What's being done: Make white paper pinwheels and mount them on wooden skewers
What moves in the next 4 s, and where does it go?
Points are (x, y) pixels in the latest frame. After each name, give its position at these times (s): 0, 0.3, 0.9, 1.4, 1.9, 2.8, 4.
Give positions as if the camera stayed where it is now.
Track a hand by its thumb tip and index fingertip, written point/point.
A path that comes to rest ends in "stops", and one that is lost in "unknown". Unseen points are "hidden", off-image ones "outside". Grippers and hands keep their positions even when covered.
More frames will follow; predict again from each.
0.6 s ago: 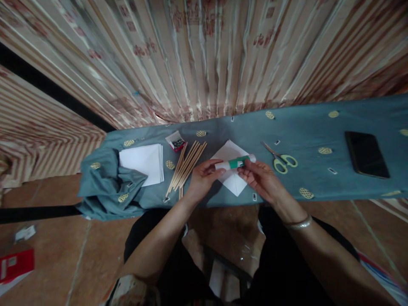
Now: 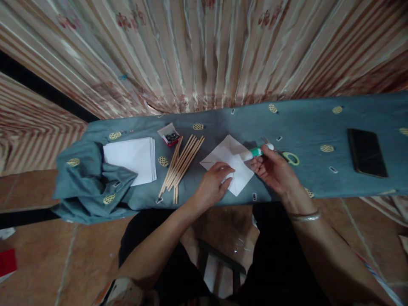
green and white glue stick: (256, 152) (256, 151) (246, 154) (241, 154) (239, 154) (238, 158) (242, 160)
right hand: (260, 146)/(258, 153) (260, 146)/(257, 153) (241, 157)/(243, 152) (236, 156)/(240, 157) (233, 158)/(238, 157) (232, 162)/(236, 159) (238, 165)/(240, 161)

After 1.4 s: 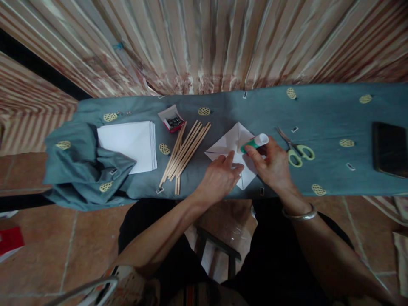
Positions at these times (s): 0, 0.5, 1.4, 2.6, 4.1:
right hand: (246, 146)/(250, 147) (243, 149)/(247, 148) (242, 153)/(245, 150) (247, 156)/(249, 152) (244, 154)/(245, 149)

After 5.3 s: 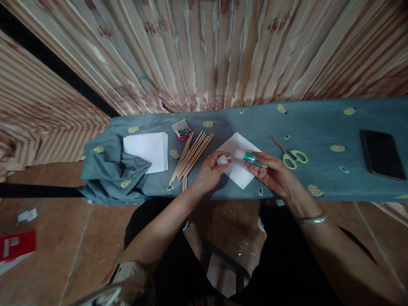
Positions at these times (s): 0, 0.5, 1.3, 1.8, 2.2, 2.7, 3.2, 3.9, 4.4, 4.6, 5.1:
green and white glue stick: (249, 157) (239, 162) (237, 169) (232, 171) (222, 159) (171, 152) (177, 155) stops
white glue stick cap: (222, 160) (220, 162) (224, 170) (221, 172) (206, 164) (163, 159) (166, 163) (171, 167) stops
left hand: (228, 166)/(230, 156) (224, 169)/(227, 155) (225, 174)/(234, 162) (232, 177)/(234, 167) (215, 166)/(215, 158) (168, 158)/(166, 149) (179, 162)/(175, 155) (234, 179)/(235, 175) (233, 175)/(235, 173) (234, 175)/(235, 173) (232, 173)/(237, 171)
right hand: (254, 159)/(252, 154) (245, 164)/(243, 157) (243, 168)/(240, 164) (238, 170)/(235, 167) (240, 165)/(235, 162) (244, 164)/(239, 162) (258, 157)/(255, 157) (252, 175)/(244, 169) (247, 180)/(243, 168) (245, 173)/(244, 173) (241, 167)/(242, 168)

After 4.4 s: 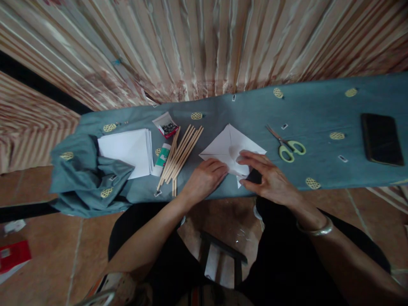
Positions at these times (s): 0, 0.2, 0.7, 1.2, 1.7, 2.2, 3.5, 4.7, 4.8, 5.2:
left hand: (227, 174)/(228, 171) (228, 174)/(229, 171) (226, 172)/(231, 169) (225, 170)/(231, 167) (224, 170)/(231, 167) (224, 169)/(231, 167) (227, 171)/(231, 168) (215, 162)/(223, 156) (225, 170)/(227, 161) (233, 178)/(230, 175)
right hand: (242, 178)/(237, 166) (239, 171)/(238, 171) (234, 164)/(236, 165) (236, 163)/(236, 165) (239, 163)/(236, 162) (240, 163)/(231, 157) (236, 168)/(228, 157) (253, 157)/(253, 152) stops

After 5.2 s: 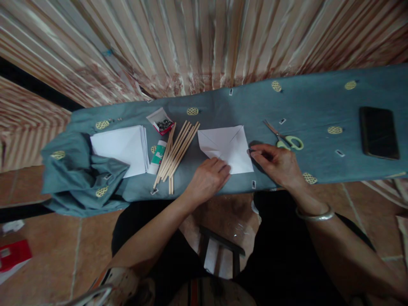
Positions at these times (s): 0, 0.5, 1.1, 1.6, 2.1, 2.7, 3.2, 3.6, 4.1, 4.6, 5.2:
left hand: (230, 175)/(227, 172) (229, 177)/(227, 177) (229, 179)/(236, 171) (229, 179)/(234, 174) (229, 179)/(233, 174) (229, 179)/(234, 175) (230, 180)/(232, 177) (230, 179)/(232, 174) (223, 173)/(225, 168) (205, 160)/(218, 150) (226, 176)/(224, 176)
right hand: (253, 153)/(250, 148) (246, 168)/(242, 167) (234, 160)/(234, 162) (233, 159)/(234, 161) (231, 160)/(233, 160) (233, 161)/(226, 158) (233, 168)/(222, 159) (245, 161)/(231, 151) (251, 141)/(245, 133) (252, 154)/(250, 150) (260, 155)/(246, 148)

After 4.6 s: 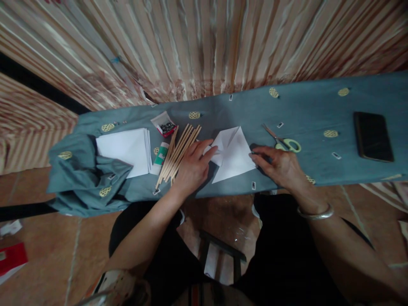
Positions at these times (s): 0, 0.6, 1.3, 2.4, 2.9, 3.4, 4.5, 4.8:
left hand: (206, 161)/(219, 152) (226, 177)/(225, 177) (225, 184)/(223, 184) (232, 186)/(237, 181) (230, 186)/(237, 181) (231, 187)/(237, 181) (231, 187)/(235, 183) (231, 186)/(235, 183)
right hand: (252, 156)/(250, 152) (260, 156)/(246, 150) (250, 175)/(248, 172) (240, 166)/(243, 168) (240, 166)/(242, 168) (239, 167)/(232, 164) (237, 173)/(228, 163) (238, 173)/(229, 162)

